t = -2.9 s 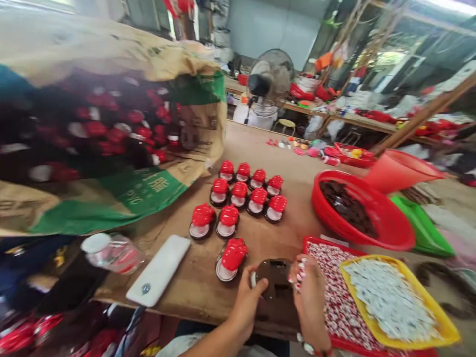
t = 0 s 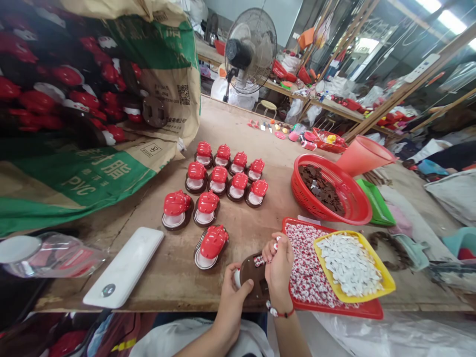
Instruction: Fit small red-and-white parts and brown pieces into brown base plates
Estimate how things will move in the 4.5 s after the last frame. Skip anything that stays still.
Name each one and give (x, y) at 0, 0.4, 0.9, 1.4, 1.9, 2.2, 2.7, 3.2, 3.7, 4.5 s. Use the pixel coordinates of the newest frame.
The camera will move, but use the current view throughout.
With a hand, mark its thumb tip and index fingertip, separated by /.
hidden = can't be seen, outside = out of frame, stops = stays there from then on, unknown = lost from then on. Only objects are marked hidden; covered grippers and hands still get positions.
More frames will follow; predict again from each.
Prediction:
red toy with brown oval base: (254, 278) (255, 268) (256, 270) (257, 266) (256, 267) (259, 271) (253, 264) (251, 262) (255, 265) (254, 267)
handful of small red-and-white parts: (274, 248) (284, 265) (296, 265) (305, 252) hidden hidden hidden hidden hidden hidden
left hand: (253, 277)/(242, 267) (248, 270)/(238, 263) (247, 269)/(236, 263) (246, 268)/(235, 260) (249, 271)/(237, 263) (254, 275)/(241, 266) (242, 266)/(232, 259) (240, 260)/(231, 251) (243, 267)/(234, 257) (245, 268)/(235, 258)
right hand: (281, 234)/(274, 238) (294, 253)/(284, 257) (302, 253)/(292, 264) (302, 249)/(299, 248) (263, 273)/(267, 269) (267, 275)/(266, 279) (305, 259)/(302, 258) (327, 240)/(320, 238) (322, 242)/(320, 247) (275, 274)/(270, 275)

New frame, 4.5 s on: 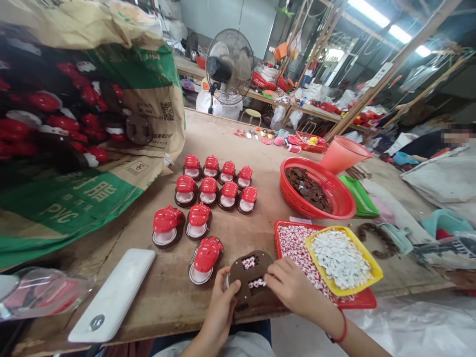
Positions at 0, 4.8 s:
right hand: (271, 280)/(267, 282) (293, 191)/(293, 186)

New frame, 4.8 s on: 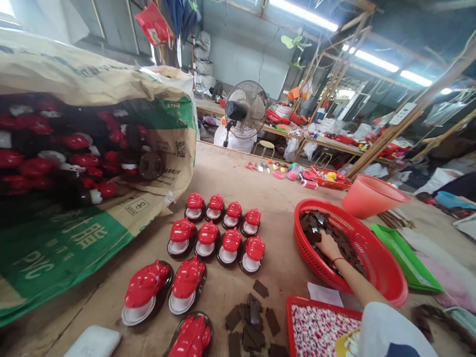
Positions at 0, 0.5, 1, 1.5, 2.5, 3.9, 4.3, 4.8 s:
handful of flat brown pieces: (315, 236) (307, 295) (254, 352) outside stops
brown rectangular cover: hidden hidden hidden (266, 342) outside outside outside outside
right hand: (317, 243)/(316, 235) (294, 261)/(298, 258) (265, 328)/(259, 310) (275, 349)/(261, 339) outside outside/(250, 339) (260, 350)/outside outside

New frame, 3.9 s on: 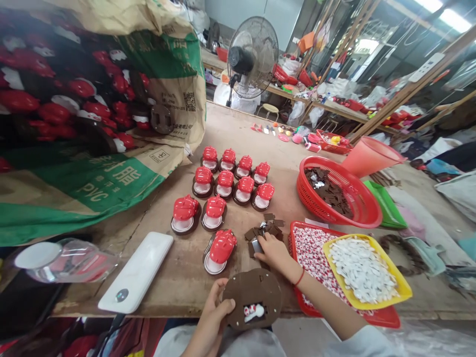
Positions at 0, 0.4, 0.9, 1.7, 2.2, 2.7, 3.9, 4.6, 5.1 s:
red toy with brown oval base: (252, 299) (250, 293) (254, 289) outside hidden hidden hidden hidden hidden
red toy with brown oval base: (220, 251) (220, 251) (220, 251) (220, 251) (220, 251) (220, 251) (250, 291) (258, 281) (253, 285)
handful of small red-and-white parts: hidden hidden hidden hidden hidden hidden hidden (284, 263) (273, 262)
brown rectangular cover: hidden (266, 248) (260, 300) hidden hidden hidden hidden hidden hidden
left hand: (236, 297)/(229, 283) (235, 294)/(228, 283) (243, 294)/(229, 284) outside/(174, 342) unknown
right hand: (258, 253)/(257, 243) (267, 242)/(269, 246) (269, 291)/(275, 305) unknown

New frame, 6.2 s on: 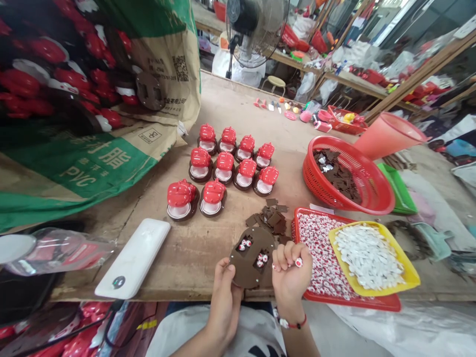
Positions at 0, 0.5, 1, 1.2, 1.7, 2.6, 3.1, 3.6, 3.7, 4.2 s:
left hand: (235, 263)/(232, 262) (235, 263)/(232, 262) (237, 269)/(228, 264) (239, 270)/(230, 265) (241, 273)/(230, 266) (239, 271)/(230, 263) (243, 270)/(234, 264) (249, 267)/(239, 260) (246, 263)/(237, 257) (240, 257)/(234, 250)
right hand: (299, 244)/(293, 265) (301, 246)/(295, 268) (312, 247)/(310, 254) (300, 254)/(295, 249) (265, 284)/(256, 278) (259, 298)/(252, 282) (266, 281)/(260, 281) (276, 265)/(271, 269) (293, 260)/(288, 264) (345, 237)/(339, 233)

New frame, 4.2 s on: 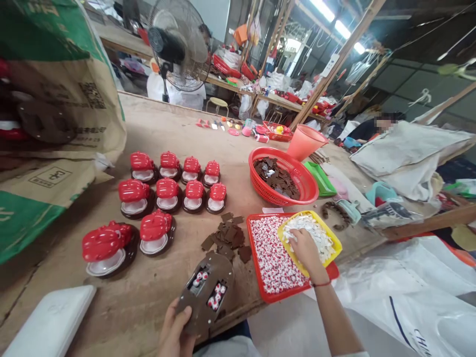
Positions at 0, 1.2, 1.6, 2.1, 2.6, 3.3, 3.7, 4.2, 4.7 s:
red toy with brown oval base: (207, 293) (197, 338) outside (197, 345) (202, 337) (200, 352) (200, 334) (200, 332) (195, 314)
tiny white plastic spoon: hidden (185, 329) (189, 346) (192, 322) hidden hidden hidden hidden hidden
brown rectangular cover: hidden hidden hidden (212, 302) (198, 313) (196, 327) (196, 316) (190, 319) (183, 307)
brown rectangular cover: hidden hidden hidden hidden hidden hidden hidden (213, 267) (212, 296)
left hand: (192, 302)/(187, 296) (180, 347)/(171, 344) (180, 352)/outside (190, 327)/(172, 337) (197, 329)/(183, 330) (194, 334)/(185, 344) (189, 325)/(184, 333) (183, 335)/(179, 335) (187, 333)/(179, 324)
right hand: (293, 237)/(289, 234) (210, 255)/(203, 253) (204, 258)/(202, 262) (217, 287)/(208, 281) (208, 302)/(201, 296) (206, 317)/(203, 310) (205, 293)/(205, 292) (212, 251)/(209, 252) (221, 288)/(218, 279)

